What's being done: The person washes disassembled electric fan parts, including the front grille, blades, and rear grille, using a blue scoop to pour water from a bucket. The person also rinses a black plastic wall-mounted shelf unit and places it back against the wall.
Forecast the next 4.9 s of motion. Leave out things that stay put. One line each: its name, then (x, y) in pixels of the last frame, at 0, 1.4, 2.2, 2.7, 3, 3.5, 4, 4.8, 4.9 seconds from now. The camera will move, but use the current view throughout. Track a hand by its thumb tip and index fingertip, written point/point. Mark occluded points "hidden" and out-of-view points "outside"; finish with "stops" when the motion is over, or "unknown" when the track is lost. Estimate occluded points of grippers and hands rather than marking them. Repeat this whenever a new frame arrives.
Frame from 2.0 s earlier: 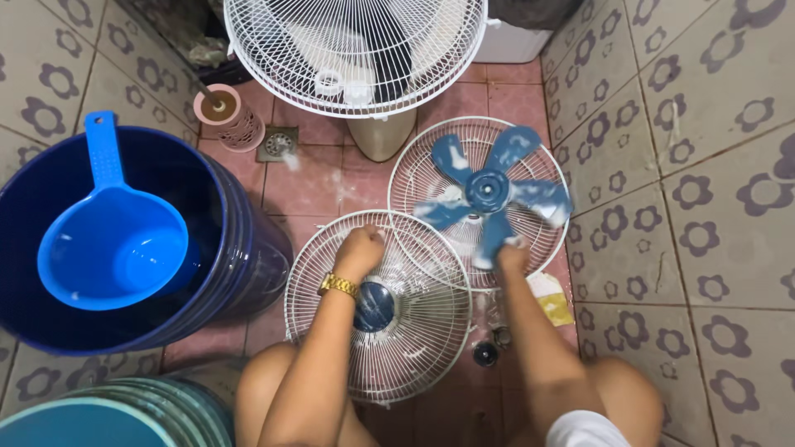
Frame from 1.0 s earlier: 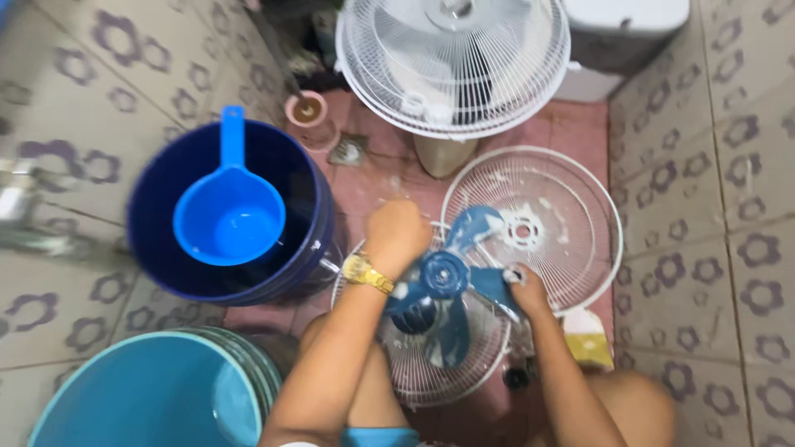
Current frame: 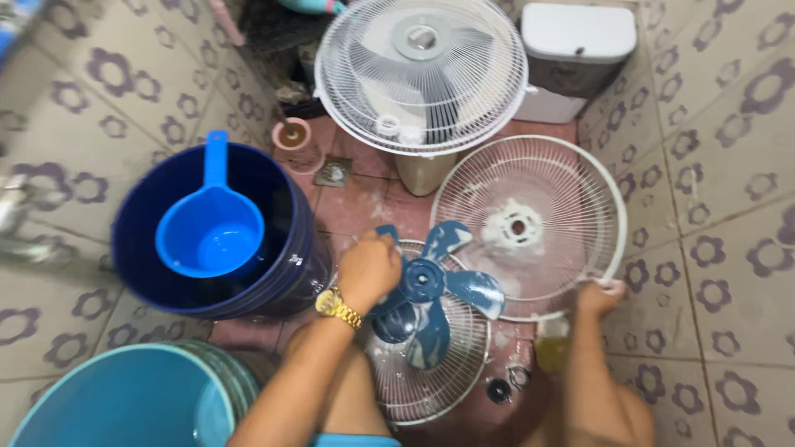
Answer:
blue five-blade fan propeller: (422, 281) (427, 239) stops
white rear fan grille with open hub: (522, 227) (493, 229) (496, 226) (477, 223) (485, 222) (482, 201) (503, 189) (617, 248) (614, 254)
blue plastic water scoop: (210, 231) (235, 217) (422, 137) (526, 114) (310, 147) (212, 212) (198, 166) (342, 175) (286, 164)
left hand: (396, 251)/(387, 250) (240, 231)/(242, 247) (456, 207)/(424, 177) (512, 213)/(503, 183) (365, 230)/(353, 209) (246, 256)/(243, 254) (230, 235)/(227, 232) (424, 350)/(378, 302) (356, 320)/(340, 288)
right hand: (599, 277)/(609, 279) (488, 226)/(482, 190) (484, 212)/(471, 190) (501, 201)/(497, 178) (495, 215)/(485, 179) (518, 197)/(493, 157) (544, 205)/(521, 167) (614, 290)/(532, 240) (651, 280)/(561, 223)

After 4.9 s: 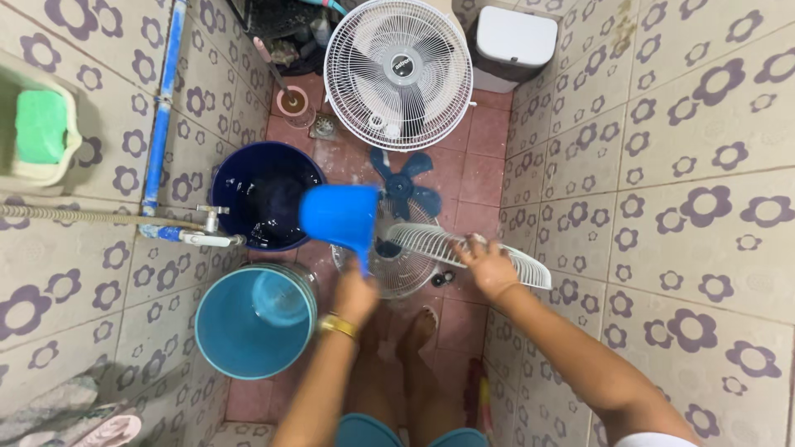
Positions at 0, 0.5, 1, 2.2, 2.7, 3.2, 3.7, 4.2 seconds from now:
white rear fan grille with open hub: (470, 255) (446, 237) (430, 212) (459, 241) (487, 246) (508, 229) (505, 213) (439, 126)
blue plastic water scoop: (339, 217) (254, 209) (286, 199) (400, 200) (419, 195) (342, 227) (321, 222) (292, 186)
left hand: (369, 279)/(360, 264) (283, 239)/(266, 232) (303, 216)/(300, 218) (400, 295)/(394, 255) (396, 293)/(398, 257) (363, 299)/(349, 268) (344, 289)/(328, 262) (317, 246)/(300, 228)
right hand: (480, 265)/(452, 240) (485, 234)/(484, 214) (473, 224)/(476, 205) (482, 246)/(477, 221) (521, 243)/(505, 217) (579, 238)/(578, 213) (571, 215)/(581, 193) (520, 164)/(522, 162)

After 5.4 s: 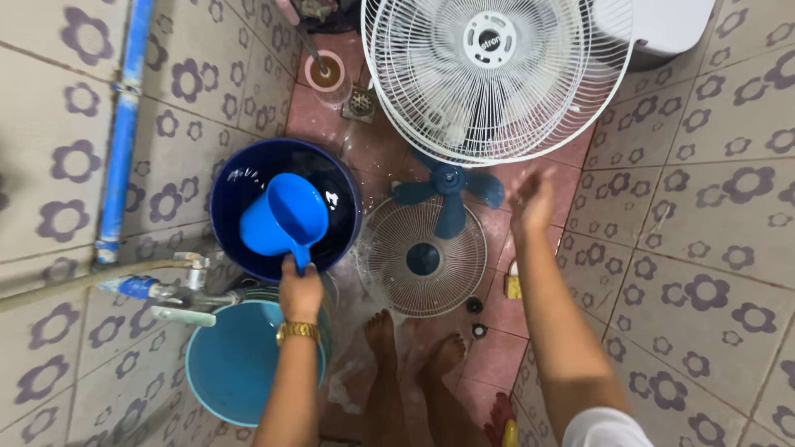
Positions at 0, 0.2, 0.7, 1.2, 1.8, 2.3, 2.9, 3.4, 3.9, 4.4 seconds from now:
blue five-blade fan propeller: (447, 180) (447, 180) (447, 180) (450, 167) (456, 241) (473, 269) (498, 269) (467, 317) (484, 344) (510, 423)
blue plastic water scoop: (284, 216) (279, 212) (307, 186) (335, 246) (401, 297) (381, 317) (284, 222) (337, 260) (434, 266) (495, 270)
left hand: (310, 262)/(295, 253) (305, 252)/(289, 240) (315, 228)/(312, 221) (350, 339)/(343, 320) (428, 376)/(414, 354) (413, 397)/(397, 378) (319, 259)/(311, 254) (339, 347)/(335, 330) (448, 355)/(437, 342) (513, 344)/(496, 328)
right hand: (554, 171)/(528, 165) (485, 238)/(484, 239) (444, 223)/(446, 217) (460, 214)/(468, 204) (475, 291)/(479, 281) (495, 344)/(503, 328) (530, 347)/(538, 332) (516, 342)/(515, 329) (552, 377)/(549, 362) outside

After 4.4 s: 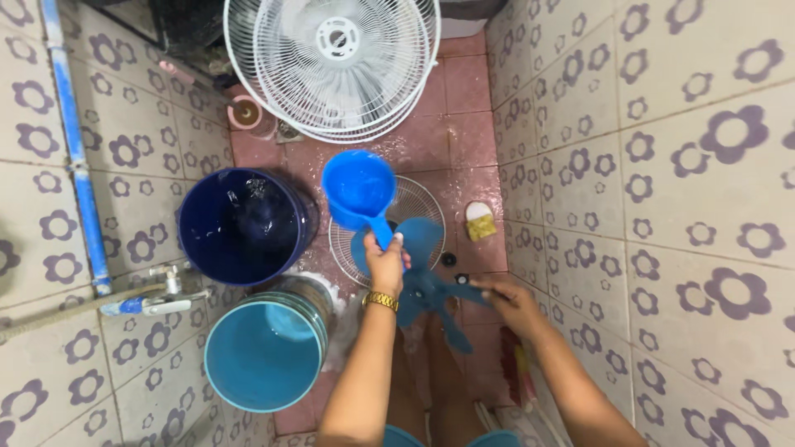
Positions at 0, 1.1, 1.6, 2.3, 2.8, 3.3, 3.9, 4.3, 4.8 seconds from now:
blue five-blade fan propeller: (425, 291) (442, 306) (448, 308) (446, 314) (455, 214) (436, 230) (397, 221) (388, 216) (398, 213)
blue plastic water scoop: (359, 189) (362, 195) (360, 205) (367, 209) (394, 246) (291, 239) (229, 239) (240, 224) (339, 233)
left hand: (400, 234)/(387, 230) (420, 247)/(403, 243) (420, 251)/(403, 247) (424, 255)/(408, 251) (414, 335)/(407, 315) (334, 288)/(316, 276) (260, 260)/(257, 262) (260, 250)/(259, 249) (357, 290)/(347, 271)
right hand: (484, 296)/(474, 283) (473, 259)/(467, 260) (469, 254)/(466, 261) (450, 262)/(456, 267) (464, 274)/(454, 261) (455, 271)/(441, 259) (433, 253)/(444, 239) (431, 267)/(432, 257) (431, 267)/(433, 256)

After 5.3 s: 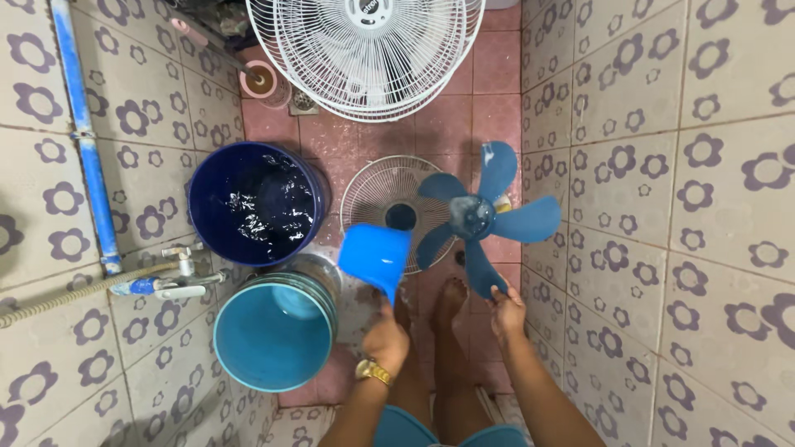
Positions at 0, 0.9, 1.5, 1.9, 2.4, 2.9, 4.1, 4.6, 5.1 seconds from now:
blue five-blade fan propeller: (471, 217) (458, 233) (431, 232) (417, 213) (414, 209) (448, 232) outside outside (292, 28)
blue plastic water scoop: (374, 256) (419, 206) (250, 212) (266, 192) (356, 227) (375, 233) (305, 211) (277, 231) (392, 237)
left hand: (398, 324)/(383, 296) (440, 278)/(423, 246) (279, 240)/(271, 238) (285, 223)/(279, 220) (374, 299)/(365, 279) (392, 306)/(384, 288) (349, 274)/(335, 260) (322, 281)/(309, 270) (407, 297)/(399, 290)
right hand: (494, 284)/(497, 271) (480, 289)/(480, 285) (478, 281)/(476, 272) (460, 272)/(458, 261) (450, 259)/(448, 250) (490, 275)/(489, 266) (408, 59)/(388, 39) (373, 83)/(356, 61) (486, 210)/(489, 210)

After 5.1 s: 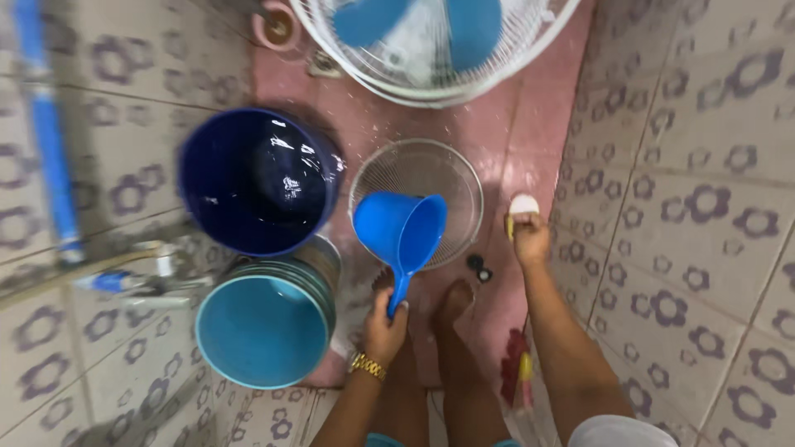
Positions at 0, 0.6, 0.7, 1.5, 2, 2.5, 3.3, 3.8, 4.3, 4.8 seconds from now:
blue plastic water scoop: (400, 230) (431, 219) (434, 217) (403, 220) (232, 181) (263, 173) (179, 214) (32, 148) (222, 187) (265, 171)
pair of black fan locking knobs: (479, 268) (479, 268) (469, 263) (470, 257) (428, 215) (363, 198) (356, 212) (320, 243) (348, 233) (423, 237)
chrome faucet lever: (159, 302) (159, 302) (159, 302) (159, 302) (159, 302) (159, 302) (121, 288) (81, 286) (71, 278) (71, 278)
left hand: (402, 304)/(395, 294) (425, 268)/(422, 262) (425, 268)/(422, 262) (401, 279)/(395, 277) (277, 237)/(261, 225) (270, 239)/(268, 226) (175, 318)/(160, 304) (128, 256)/(114, 250) (269, 239)/(267, 237) (294, 189)/(295, 188)
right hand: (514, 221)/(517, 223) (464, 274)/(480, 268) (463, 275)/(476, 268) (459, 257)/(477, 256) (442, 208)/(428, 202) (389, 176)/(379, 179) (384, 181)/(368, 192) (359, 198)/(332, 208) (387, 196)/(358, 192) (447, 208)/(427, 213)

